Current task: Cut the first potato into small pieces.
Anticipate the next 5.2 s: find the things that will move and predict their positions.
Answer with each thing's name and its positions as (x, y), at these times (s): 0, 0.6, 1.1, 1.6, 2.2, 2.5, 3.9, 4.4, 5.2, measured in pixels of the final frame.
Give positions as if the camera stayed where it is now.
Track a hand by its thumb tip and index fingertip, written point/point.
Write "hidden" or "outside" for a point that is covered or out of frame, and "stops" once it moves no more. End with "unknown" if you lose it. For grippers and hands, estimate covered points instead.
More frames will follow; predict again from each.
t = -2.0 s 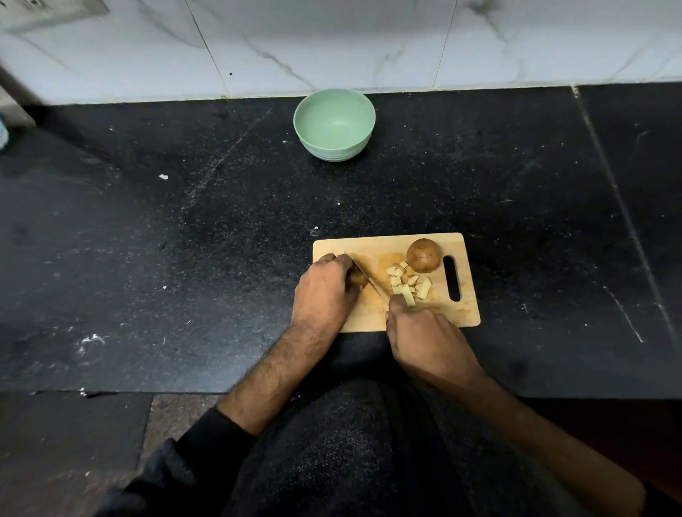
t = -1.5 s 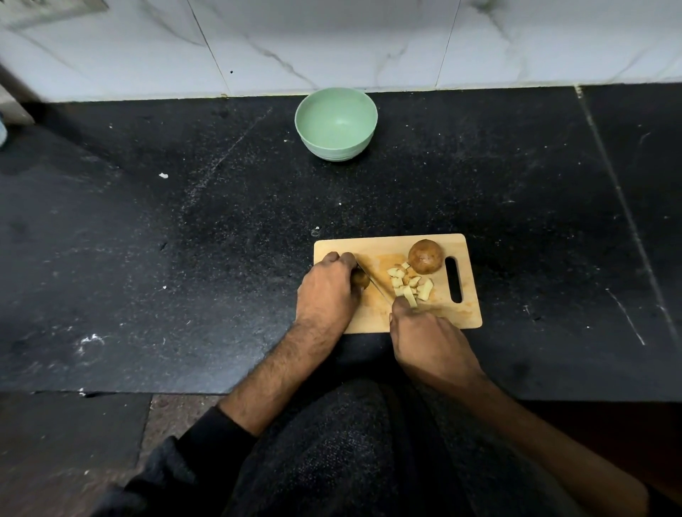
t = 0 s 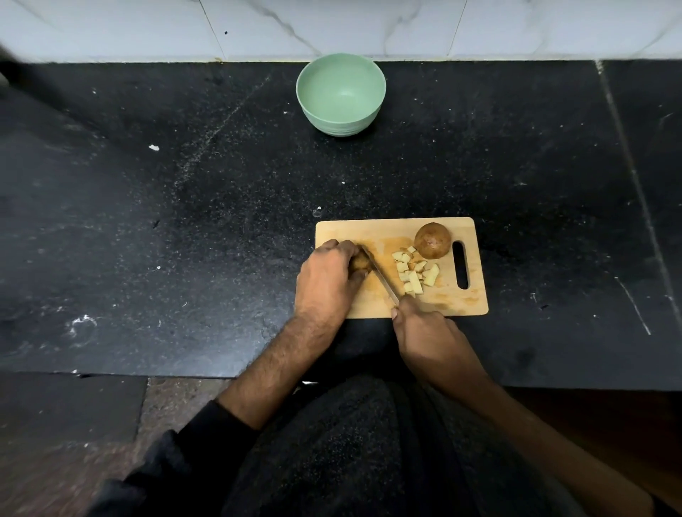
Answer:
black-handled kitchen knife: (392, 293) (382, 285) (382, 286) (374, 281) (384, 297) (385, 289) (368, 284) (374, 300) (394, 294)
left hand: (364, 270)/(358, 254) (360, 270)/(352, 258) (361, 266)/(351, 256) (359, 270)/(351, 259) (359, 271)/(352, 257) (361, 272)/(345, 261) (345, 267)/(346, 264) (345, 271)/(349, 269) (355, 280)/(344, 255)
right hand: (393, 309)/(399, 320) (382, 302)/(388, 308) (387, 307)/(389, 306) (378, 295)/(379, 294) (386, 316)/(392, 324) (383, 303)/(389, 302) (372, 302)/(371, 296) (376, 316)/(380, 314) (393, 307)/(401, 308)

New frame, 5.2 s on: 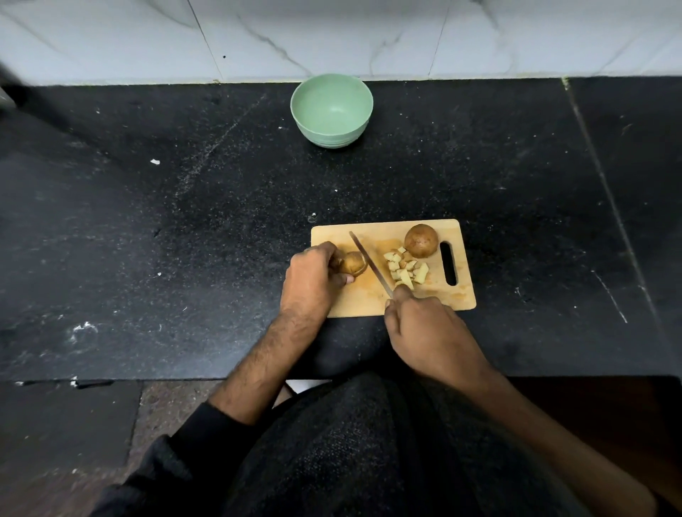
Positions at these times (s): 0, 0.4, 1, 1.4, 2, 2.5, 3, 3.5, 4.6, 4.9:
black-handled kitchen knife: (388, 289) (398, 284) (391, 291) (381, 289) (384, 276) (376, 288) (378, 290) (375, 278) (389, 303) (393, 307)
left hand: (350, 280)/(339, 256) (345, 283)/(373, 254) (375, 277)/(351, 247) (360, 275)/(348, 259) (362, 276)/(345, 243) (362, 270)/(349, 265) (361, 268)/(346, 264) (358, 269)/(346, 265) (360, 271)/(349, 264) (360, 270)/(351, 260)
right hand: (387, 301)/(394, 302) (390, 290)/(396, 297) (383, 299)/(390, 306) (382, 306)/(385, 303) (384, 293)/(387, 290) (374, 295)/(382, 297) (379, 300)/(383, 295) (383, 297)/(380, 291) (394, 320)/(396, 311) (397, 324)/(402, 313)

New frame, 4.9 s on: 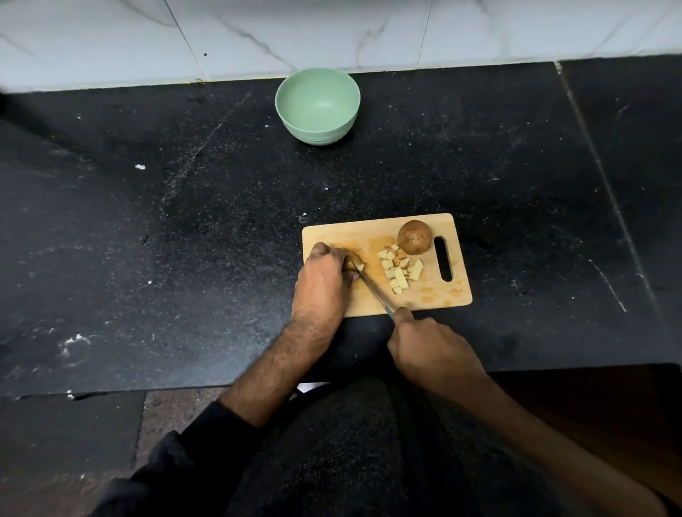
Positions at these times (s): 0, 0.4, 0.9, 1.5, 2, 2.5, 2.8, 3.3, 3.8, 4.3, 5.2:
black-handled kitchen knife: (388, 307) (392, 313) (387, 291) (363, 290) (358, 287) (352, 279) (357, 285) (387, 314) (388, 310) (380, 303) (389, 298)
left hand: (353, 270)/(344, 260) (354, 270)/(344, 261) (351, 280)/(342, 261) (349, 273)/(337, 267) (340, 271)/(336, 264) (336, 272)/(338, 263) (339, 273)/(340, 265) (340, 275)/(341, 266) (346, 281)/(337, 258) (339, 271)/(336, 255) (330, 260)/(333, 258)
right hand: (392, 325)/(397, 312) (396, 331)/(402, 322) (388, 295)/(395, 293) (374, 302)/(373, 289) (372, 302)/(370, 292) (363, 294)/(363, 292) (371, 303)/(371, 302) (399, 335)/(402, 335) (393, 323)/(398, 318) (381, 311)/(386, 311) (390, 305)/(393, 304)

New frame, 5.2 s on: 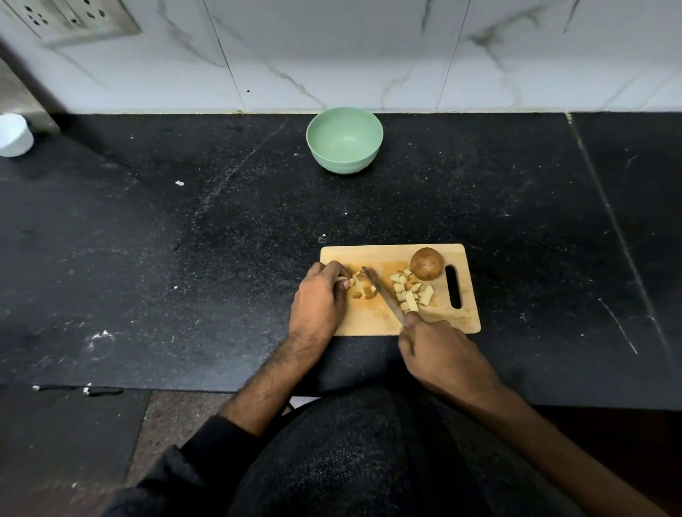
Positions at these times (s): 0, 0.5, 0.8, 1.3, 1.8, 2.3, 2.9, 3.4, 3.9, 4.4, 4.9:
black-handled kitchen knife: (400, 314) (405, 304) (393, 297) (388, 303) (355, 250) stops
left hand: (345, 279)/(348, 277) (355, 283)/(348, 273) (352, 287)/(351, 276) (345, 285)/(352, 282) (350, 284)/(348, 273) (332, 279)/(336, 272) (343, 274)/(345, 264) (344, 274)/(349, 269) (349, 274)/(353, 268) (345, 281)/(351, 277) (363, 290)/(357, 284)
right hand: (400, 326)/(402, 325) (401, 315)/(407, 319) (394, 317)/(398, 307) (384, 313)/(403, 290) (344, 295)/(348, 269) (367, 299)/(357, 280) (348, 275)/(351, 268) (364, 271)/(361, 260) (354, 278)/(356, 270) (367, 271)/(364, 269) (368, 284)/(365, 281)

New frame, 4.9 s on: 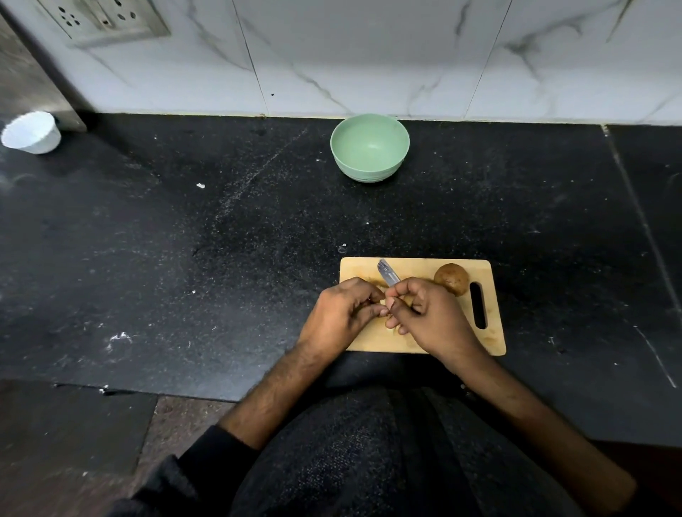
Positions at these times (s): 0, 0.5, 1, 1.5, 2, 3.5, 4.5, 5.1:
black-handled kitchen knife: (390, 275) (390, 275) (390, 275) (390, 275) (390, 275) (390, 275) (390, 275) (427, 316)
left hand: (385, 306)/(379, 300) (383, 310)/(380, 302) (381, 312)/(380, 305) (376, 306)/(379, 297) (381, 307)/(378, 299) (379, 312)/(375, 278) (391, 297)/(379, 271) (405, 296)/(406, 275)
right hand: (390, 300)/(388, 296) (388, 304)/(381, 296) (387, 306)/(377, 302) (386, 295)/(379, 288) (384, 298)/(378, 287) (373, 296)/(368, 285) (388, 284)/(380, 271) (416, 325)/(422, 310)

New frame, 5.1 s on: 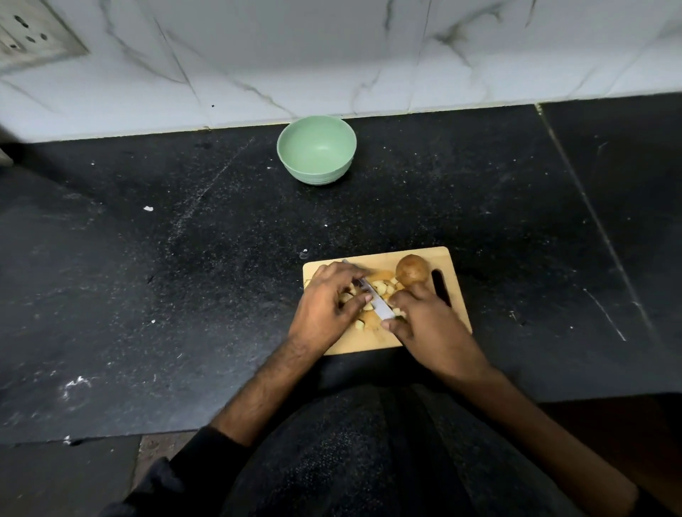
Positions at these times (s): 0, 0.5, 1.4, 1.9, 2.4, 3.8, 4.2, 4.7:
black-handled kitchen knife: (385, 312) (389, 318) (396, 319) (447, 283) (448, 294) stops
halved brown potato: (355, 298) (360, 300) (354, 292) (365, 299) (357, 301) (373, 300) (351, 300) (343, 303)
pile of diced potato pieces: (387, 290) (387, 290) (387, 290) (387, 290) (393, 299) (384, 292) (374, 290) (358, 297)
left hand: (369, 294)/(368, 273) (373, 303)/(376, 291) (369, 286)/(364, 271) (365, 276)/(366, 263) (337, 269)/(351, 261) (381, 308)/(376, 298) (335, 279)/(340, 275) (340, 308)/(349, 281)
right hand: (384, 321)/(388, 305) (383, 331)/(388, 303) (397, 324)/(391, 307) (448, 300)/(450, 284) (383, 325)/(397, 287) (397, 297)/(384, 289) (395, 304)/(378, 282) (350, 314)/(355, 275)

